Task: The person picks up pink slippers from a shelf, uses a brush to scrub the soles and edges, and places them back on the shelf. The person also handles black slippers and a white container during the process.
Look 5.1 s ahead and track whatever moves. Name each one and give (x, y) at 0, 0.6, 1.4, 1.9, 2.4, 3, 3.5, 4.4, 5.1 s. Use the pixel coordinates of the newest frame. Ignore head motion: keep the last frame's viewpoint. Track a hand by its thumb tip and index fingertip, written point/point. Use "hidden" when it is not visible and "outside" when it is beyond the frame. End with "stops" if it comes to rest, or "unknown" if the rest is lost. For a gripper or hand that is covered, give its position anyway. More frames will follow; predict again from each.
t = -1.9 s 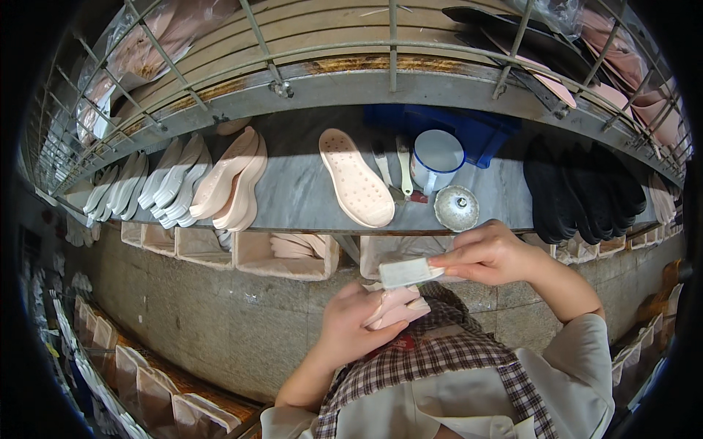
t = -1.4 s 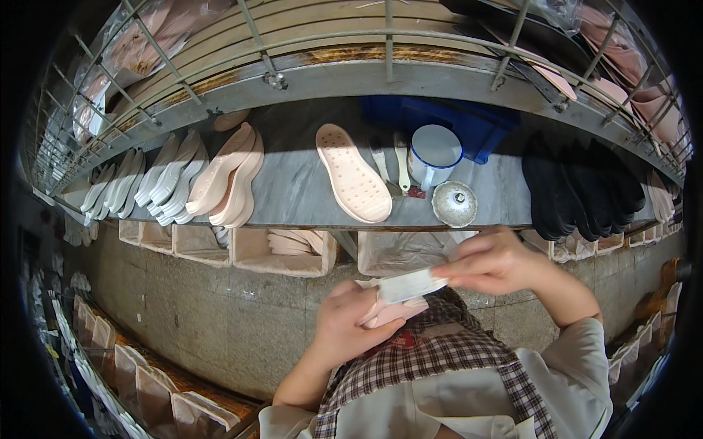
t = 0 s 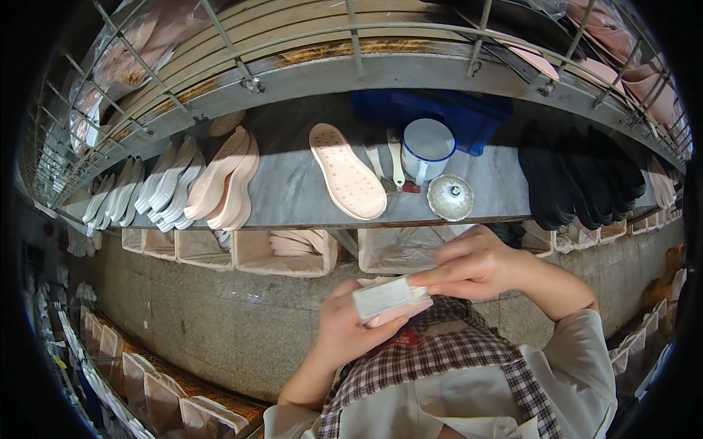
pair of pink slipper soles: (393, 312) (388, 307) (385, 299) (388, 296) (381, 300) (380, 303) (382, 311) (385, 307) (378, 308)
white scrub brush: (404, 291) (411, 258) (405, 276) (400, 273) (417, 278) (399, 284) (399, 288) (425, 257) (394, 288)
left hand: (399, 320)/(394, 291) (397, 322)/(392, 294) (401, 300)/(391, 279) (401, 299)/(391, 283) (401, 302)/(388, 283) (402, 301)/(392, 283) (392, 315)/(381, 290) (392, 327)/(389, 295) (395, 305)/(385, 285)
right hand: (441, 289)/(419, 281) (441, 263)/(423, 254) (436, 288)/(421, 271) (431, 294)/(418, 273) (444, 291)/(432, 271) (428, 294)/(413, 277) (428, 304)/(414, 284) (453, 270)/(440, 249) (428, 298)/(414, 277)

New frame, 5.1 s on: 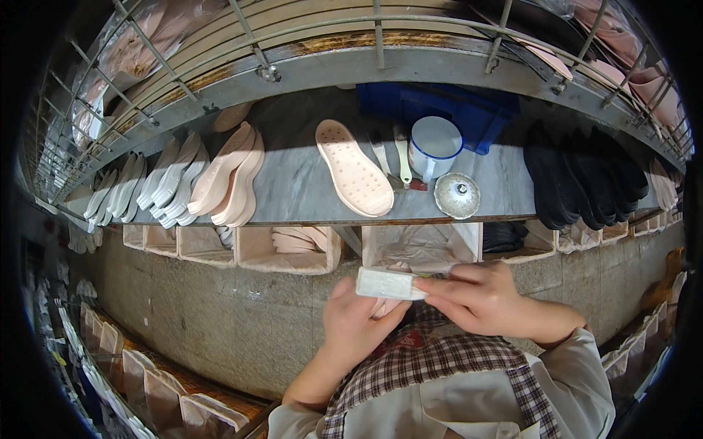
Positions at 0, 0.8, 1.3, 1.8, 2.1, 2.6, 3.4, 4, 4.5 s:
pair of pink slipper soles: (387, 305) (370, 289) (379, 294) (384, 275) (390, 295) (384, 305) (375, 308) (361, 310) (372, 310)
white scrub brush: (404, 285) (493, 179) (492, 187) (498, 195) stops
grey and red sandpaper piece: (415, 184) (415, 184) (415, 184) (415, 184) (415, 184) (415, 184) (418, 280) (407, 293) (423, 255)
left hand: (403, 302)/(394, 282) (369, 308)/(347, 280) (383, 321)/(365, 285) (402, 324)/(399, 304) (404, 330)/(396, 299) (389, 329)/(367, 297) (390, 332)/(383, 294) (393, 336)/(388, 304) (399, 340)/(392, 309)
right hand: (438, 296)/(425, 274) (495, 194)/(493, 199) (502, 197)/(502, 187) (438, 327)/(418, 263) (412, 325)/(402, 286) (420, 208)/(421, 193) (420, 284)/(412, 268) (394, 306)/(401, 289) (407, 263)/(418, 254)

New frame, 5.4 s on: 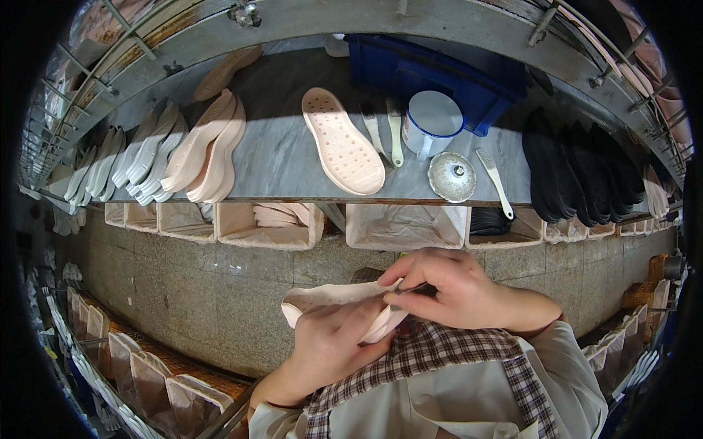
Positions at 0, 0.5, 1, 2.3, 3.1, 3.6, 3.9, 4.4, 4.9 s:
pair of pink slipper soles: (354, 300) (361, 300) (360, 304) (360, 291) (361, 282) (369, 288) (370, 286) stops
grey and red sandpaper piece: (415, 291) (430, 267) (429, 292) (435, 225) (424, 274) (441, 292) (440, 290) (439, 296) (435, 298)
left hand: (382, 334)/(383, 299) (383, 337)/(384, 302) (384, 338)/(385, 307) (357, 322)/(345, 281) (366, 312)/(341, 271) (366, 342)/(334, 283) (370, 345)/(343, 286) (374, 360)/(351, 293) (382, 340)/(362, 299)
right hand: (393, 304)/(410, 291) (402, 284)/(423, 273) (402, 305)/(422, 294) (422, 201)/(426, 211) (404, 302)/(400, 262) (419, 311)/(415, 280) (417, 310)/(417, 278) (423, 303)/(416, 283) (420, 304)/(413, 286)

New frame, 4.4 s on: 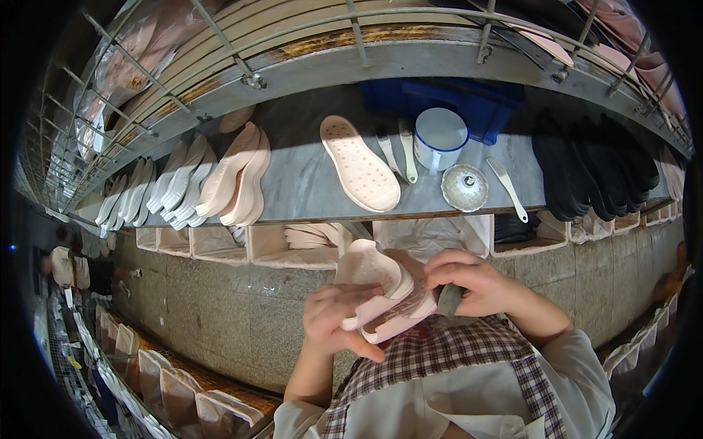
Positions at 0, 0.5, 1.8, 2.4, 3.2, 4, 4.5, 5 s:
pair of pink slipper soles: (384, 289) (387, 287) (370, 287) (433, 322) (537, 297) (408, 234) (364, 212) (391, 201)
grey and red sandpaper piece: (449, 299) (446, 301) (414, 179) stops
left hand: (389, 359)/(368, 298) (400, 343)/(380, 304) (371, 310)/(375, 288) (429, 323)/(407, 280) (537, 299)/(517, 269) (404, 204)/(428, 190) (377, 160)/(405, 148) (379, 191)/(350, 159)
right hand: (436, 306)/(427, 287) (434, 307)/(425, 290) (386, 328)/(390, 260) (469, 312)/(456, 286) (467, 337)/(465, 332) (430, 281)/(430, 280) (435, 272)/(435, 272) (470, 263)/(468, 259)

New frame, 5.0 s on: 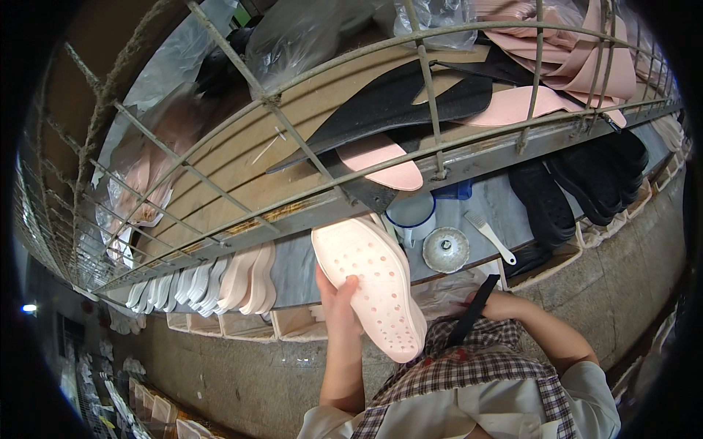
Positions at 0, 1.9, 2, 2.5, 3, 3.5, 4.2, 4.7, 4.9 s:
pair of pink slipper soles: (370, 283) (418, 309) (416, 310) (420, 311) (465, 332) (507, 356) (506, 385) (461, 386) (448, 398)
left hand: (356, 279)/(331, 253) (409, 325)/(375, 280) (407, 324)/(374, 279) (411, 327)/(376, 279) (457, 349)/(417, 317) (494, 368)/(475, 344) (501, 362)/(526, 327) (464, 359)/(493, 334) (459, 373)/(487, 350)
right hand: (472, 312)/(470, 308) (515, 341)/(504, 336) (517, 342)/(508, 336) (475, 368)/(472, 361) (499, 375)/(497, 372) (543, 365)/(551, 340) (495, 427)/(529, 407) (453, 432)/(478, 414) (469, 434)/(469, 382)

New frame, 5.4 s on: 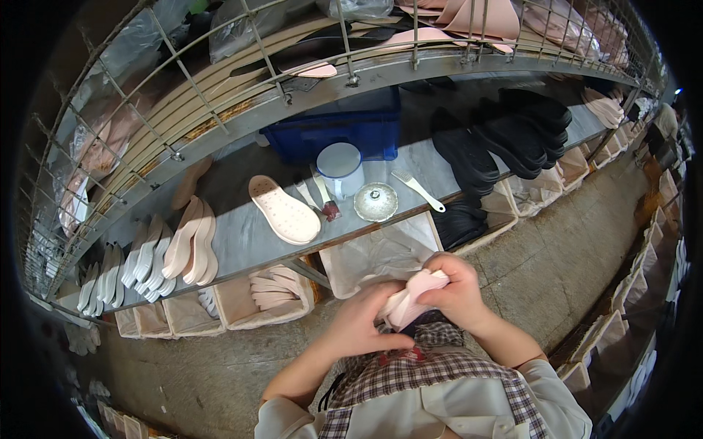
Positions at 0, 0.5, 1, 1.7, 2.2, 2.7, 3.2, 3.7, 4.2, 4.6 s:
pair of pink slipper soles: (411, 299) (350, 302) (308, 302) (316, 301) (335, 305) (333, 308) (330, 310) (324, 301) (333, 300) (337, 305)
white scrub brush: (418, 190) (418, 190) (418, 190) (418, 190) (418, 190) (418, 183) (353, 164) (350, 147) (354, 281) (354, 285)
left hand: (407, 332)/(402, 289) (346, 319)/(333, 295) (307, 320)/(297, 296) (314, 316)/(298, 296) (339, 326)/(321, 307) (335, 330)/(320, 309) (334, 332)/(312, 319) (332, 323)/(315, 302) (344, 324)/(334, 305) (346, 327)/(335, 308)
right hand: (413, 300)/(423, 278) (387, 234)/(385, 221) (327, 213)/(328, 204) (321, 217)/(321, 210) (316, 215)/(316, 210) (421, 188)/(427, 182) (360, 155)/(360, 153) (365, 158)/(362, 149) (378, 280)/(360, 266) (380, 282)/(363, 270)

